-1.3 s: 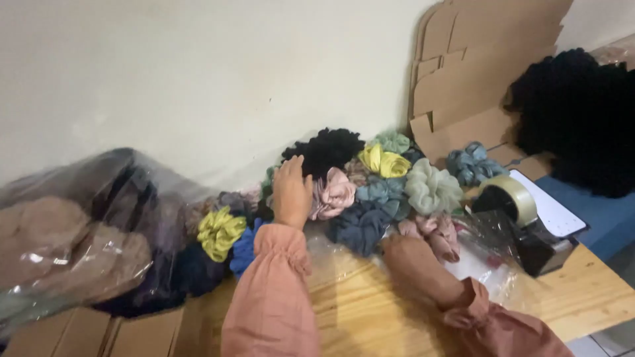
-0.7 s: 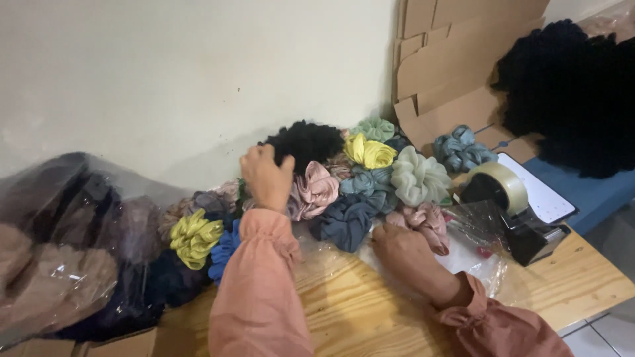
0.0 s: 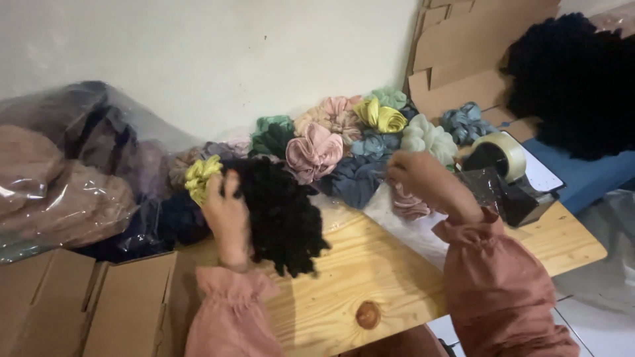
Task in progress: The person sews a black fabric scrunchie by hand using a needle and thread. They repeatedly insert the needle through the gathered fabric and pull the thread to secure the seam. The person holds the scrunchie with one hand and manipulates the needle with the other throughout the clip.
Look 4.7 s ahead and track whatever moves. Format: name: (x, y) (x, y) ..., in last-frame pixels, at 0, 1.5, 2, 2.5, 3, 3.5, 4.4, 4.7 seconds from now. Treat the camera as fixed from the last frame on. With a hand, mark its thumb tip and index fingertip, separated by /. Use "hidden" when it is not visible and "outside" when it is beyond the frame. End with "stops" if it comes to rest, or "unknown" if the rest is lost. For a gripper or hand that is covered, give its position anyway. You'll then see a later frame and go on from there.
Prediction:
black ruffled scrunchie: (278, 214) (308, 208) (314, 200) (310, 205) stops
left hand: (232, 173)/(232, 187) (292, 197)/(296, 193) (316, 220)/(304, 182) (312, 210)/(293, 186) (303, 210)/(297, 189) (302, 215)/(291, 182) (307, 216)/(310, 205) (304, 204)/(298, 211)
right hand: (384, 170)/(387, 173) (337, 194)/(315, 189) (329, 209)/(317, 197) (332, 201)/(320, 196) (337, 196)/(321, 186) (331, 207)/(315, 195) (337, 201)/(324, 193) (328, 215)/(314, 205)

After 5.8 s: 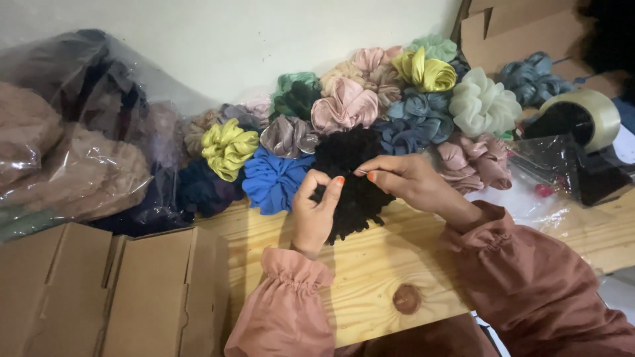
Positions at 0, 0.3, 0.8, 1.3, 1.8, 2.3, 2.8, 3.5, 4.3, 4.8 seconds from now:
left hand: (339, 177)/(334, 187) (365, 191)/(351, 192) (322, 190)/(328, 159) (350, 195)/(352, 172) (341, 196)/(343, 150) (341, 195)/(339, 149) (336, 182)/(323, 157) (340, 179)/(333, 175) (331, 183)/(321, 175) (338, 192)/(329, 179)

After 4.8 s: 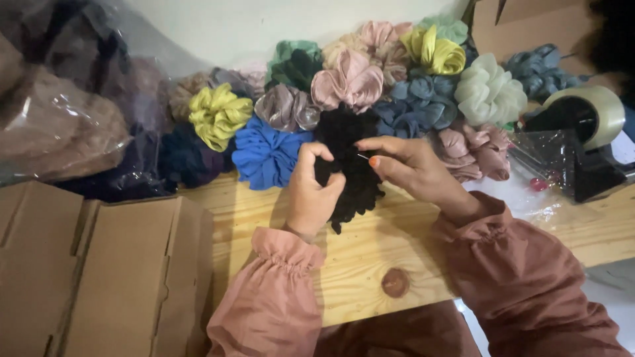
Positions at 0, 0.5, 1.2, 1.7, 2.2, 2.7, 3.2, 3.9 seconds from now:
black ruffled scrunchie: (348, 167) (345, 170) (338, 151) (341, 150) (342, 158) (338, 157) (347, 162) (344, 163)
small metal needle-like tool: (363, 157) (357, 165) (382, 152) (360, 158) (361, 160) (366, 157) stops
left hand: (336, 172)/(328, 156) (325, 154)/(328, 157) (352, 174)/(335, 141) (356, 182)/(347, 146) (324, 163)/(323, 133) (340, 161)/(314, 156) (333, 166)/(324, 151) (322, 166)/(320, 152)
right hand: (376, 159)/(357, 145) (364, 167)/(348, 153) (390, 155)/(372, 143) (372, 161)/(356, 157) (375, 163)/(361, 157) (377, 158)/(358, 149) stops

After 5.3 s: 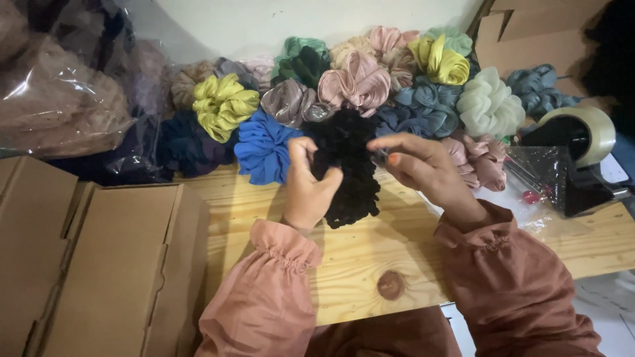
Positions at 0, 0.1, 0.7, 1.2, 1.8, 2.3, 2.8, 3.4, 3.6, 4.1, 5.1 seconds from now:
black ruffled scrunchie: (347, 167) (349, 167) (357, 171) (358, 176) (359, 176) (357, 175) (353, 163) (353, 165) (357, 165) (362, 163) (365, 174)
small metal needle-like tool: (384, 152) (380, 153) (371, 158) (388, 155) (366, 163) (376, 159) (375, 153) (371, 162) (374, 159) (384, 152) (397, 145)
left hand: (331, 166)/(313, 147) (336, 169)/(318, 151) (339, 172)/(344, 156) (354, 165)/(335, 167) (348, 172)/(335, 171) (342, 166)/(332, 169) (322, 163)/(312, 141) (330, 152)/(330, 162) (343, 162)/(327, 166) (349, 182)/(340, 172) (347, 172)/(332, 162)
right hand: (393, 156)/(372, 144) (392, 156)/(371, 141) (385, 162)/(366, 157) (398, 158)/(379, 144) (377, 166)/(362, 161) (388, 164)/(367, 154) (387, 155)/(369, 150) (384, 166)/(363, 148) (387, 160)/(367, 156) (395, 154)/(376, 153) (405, 146)/(385, 141)

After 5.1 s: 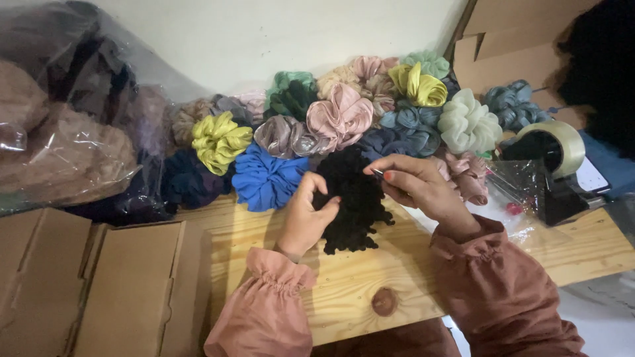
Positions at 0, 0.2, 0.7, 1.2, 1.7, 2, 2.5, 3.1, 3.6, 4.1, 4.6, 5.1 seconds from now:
small metal needle-like tool: (378, 173) (361, 192) (363, 188) (365, 185) stops
left hand: (337, 197)/(322, 189) (335, 201)/(324, 175) (335, 198)/(332, 176) (329, 201)/(339, 182) (343, 196)/(327, 187) (335, 199)/(323, 162) (337, 190)/(324, 200) (339, 202)/(339, 195) (343, 207)/(341, 202) (349, 201)/(333, 205) (332, 195)/(321, 174) (342, 194)/(341, 200)
right hand: (386, 173)/(368, 169) (377, 193)/(356, 184) (379, 188)/(363, 187) (376, 186)/(355, 179) (373, 186)/(357, 181) (376, 182)/(360, 177) (374, 185)/(358, 182) (380, 181)/(358, 173) (381, 184)/(359, 180) stops

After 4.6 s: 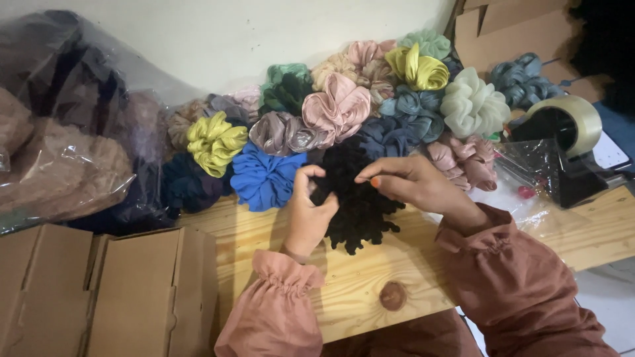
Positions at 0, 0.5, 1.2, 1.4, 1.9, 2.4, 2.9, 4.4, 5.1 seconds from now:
black ruffled scrunchie: (355, 194) (359, 199) (342, 179) (342, 180) (346, 183) (346, 184) (351, 184) (349, 193) (349, 194)
left hand: (332, 190)/(320, 170) (342, 188)/(342, 195) (343, 192)/(326, 189) (341, 193)/(327, 178) (348, 197)/(342, 182) (344, 189)/(332, 187) (351, 200)/(345, 184) (344, 187)/(342, 178) (342, 189)/(327, 171)

